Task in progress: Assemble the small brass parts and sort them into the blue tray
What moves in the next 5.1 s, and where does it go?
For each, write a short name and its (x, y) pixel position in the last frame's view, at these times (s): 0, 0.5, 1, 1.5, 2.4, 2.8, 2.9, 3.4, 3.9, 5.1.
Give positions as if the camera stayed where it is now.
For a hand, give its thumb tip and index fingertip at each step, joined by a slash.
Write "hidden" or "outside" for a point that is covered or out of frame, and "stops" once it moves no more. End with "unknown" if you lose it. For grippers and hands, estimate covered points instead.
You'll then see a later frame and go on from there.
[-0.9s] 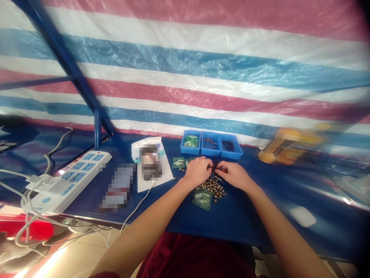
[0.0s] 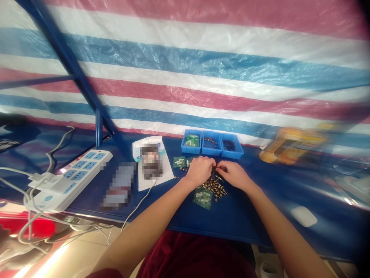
left hand: (210, 165)/(214, 168) (215, 161)/(219, 160) (217, 159)/(219, 158) (219, 163)/(219, 163) (219, 162)/(220, 161) (217, 161)/(219, 160) (217, 161)/(219, 161) stops
right hand: (219, 170)/(217, 172) (216, 166)/(214, 166) (217, 164)/(216, 165) (220, 161)/(220, 164) (222, 158)/(221, 164) (221, 160)/(219, 161) (221, 160)/(220, 161) (221, 159)/(220, 160) (222, 157)/(223, 166) (223, 157)/(223, 166)

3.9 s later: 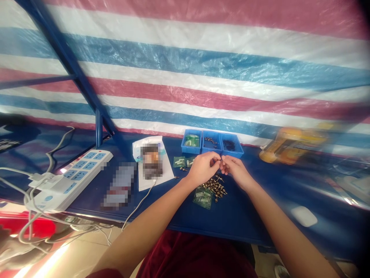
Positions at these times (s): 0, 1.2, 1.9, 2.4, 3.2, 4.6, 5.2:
left hand: (219, 162)/(222, 162) (219, 162)/(222, 162) (212, 159)/(214, 158) (211, 164)/(213, 163) (218, 163)/(219, 163) (213, 152)/(215, 157) (212, 158)/(213, 159)
right hand: (223, 157)/(223, 166) (223, 157)/(223, 166) (229, 152)/(230, 154) (222, 167)/(219, 165) (219, 162)/(217, 163) (232, 157)/(238, 166) (224, 163)/(222, 163)

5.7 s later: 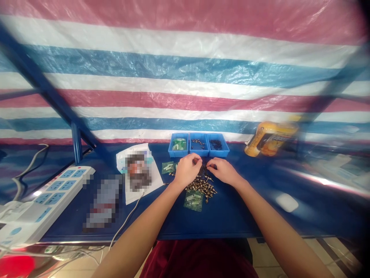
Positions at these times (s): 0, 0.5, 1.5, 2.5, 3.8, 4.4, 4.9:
small brass and black part: hidden (206, 169) (207, 159) (213, 158) hidden hidden hidden
right hand: (210, 168)/(207, 168) (209, 170)/(207, 171) (208, 158)/(209, 167) (213, 158)/(218, 164) (210, 167)/(206, 167) (208, 168)/(205, 168) (209, 164)/(206, 163)

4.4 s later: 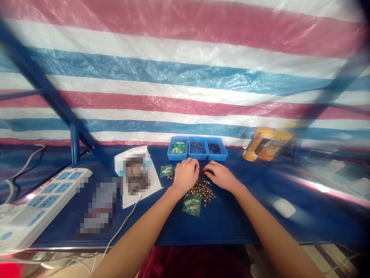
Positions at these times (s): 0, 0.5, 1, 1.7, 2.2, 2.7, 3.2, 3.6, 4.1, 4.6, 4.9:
left hand: (198, 166)/(198, 168) (197, 164)/(197, 166) (198, 168)/(200, 169) (201, 166)/(203, 167) (198, 170)/(199, 168) (198, 170)/(199, 170) (198, 167)/(199, 169) (200, 167)/(201, 166) (205, 166)/(205, 166) (203, 162)/(203, 159) (198, 160)/(200, 162)
right hand: (207, 173)/(204, 172) (208, 168)/(205, 167) (208, 165)/(210, 167) (212, 159)/(215, 167) (214, 161)/(214, 163) (209, 167)/(208, 168) (209, 167)/(207, 166) (211, 164)/(208, 165) (206, 166)/(202, 167) (205, 166)/(204, 167) (206, 165)/(207, 174)

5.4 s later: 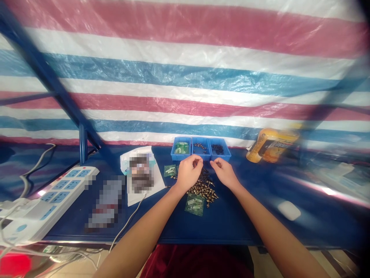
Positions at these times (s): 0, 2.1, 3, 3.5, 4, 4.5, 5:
left hand: (201, 161)/(202, 164) (201, 164)/(204, 167) (202, 164)/(203, 167) (200, 164)/(201, 165) (198, 169)/(200, 168) (198, 169)/(201, 169) (209, 171)/(209, 171)

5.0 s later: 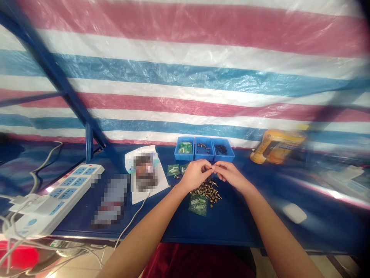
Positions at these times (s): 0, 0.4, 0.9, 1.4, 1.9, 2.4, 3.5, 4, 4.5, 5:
left hand: (213, 171)/(212, 172) (210, 170)/(211, 170) (203, 165)/(207, 161) (200, 162)/(204, 160) (199, 164)/(203, 163) (199, 167)/(203, 166) (203, 167)/(204, 167) (211, 165)/(211, 170) (204, 157)/(207, 164) (205, 158)/(207, 164)
right hand: (213, 167)/(213, 172) (214, 165)/(211, 168) (216, 166)/(215, 165) (221, 161)/(226, 169) (219, 163)/(218, 166) (214, 182)/(210, 182) (211, 178)/(207, 178) (211, 167)/(210, 164) (213, 162)/(215, 170) (231, 152)/(225, 153)

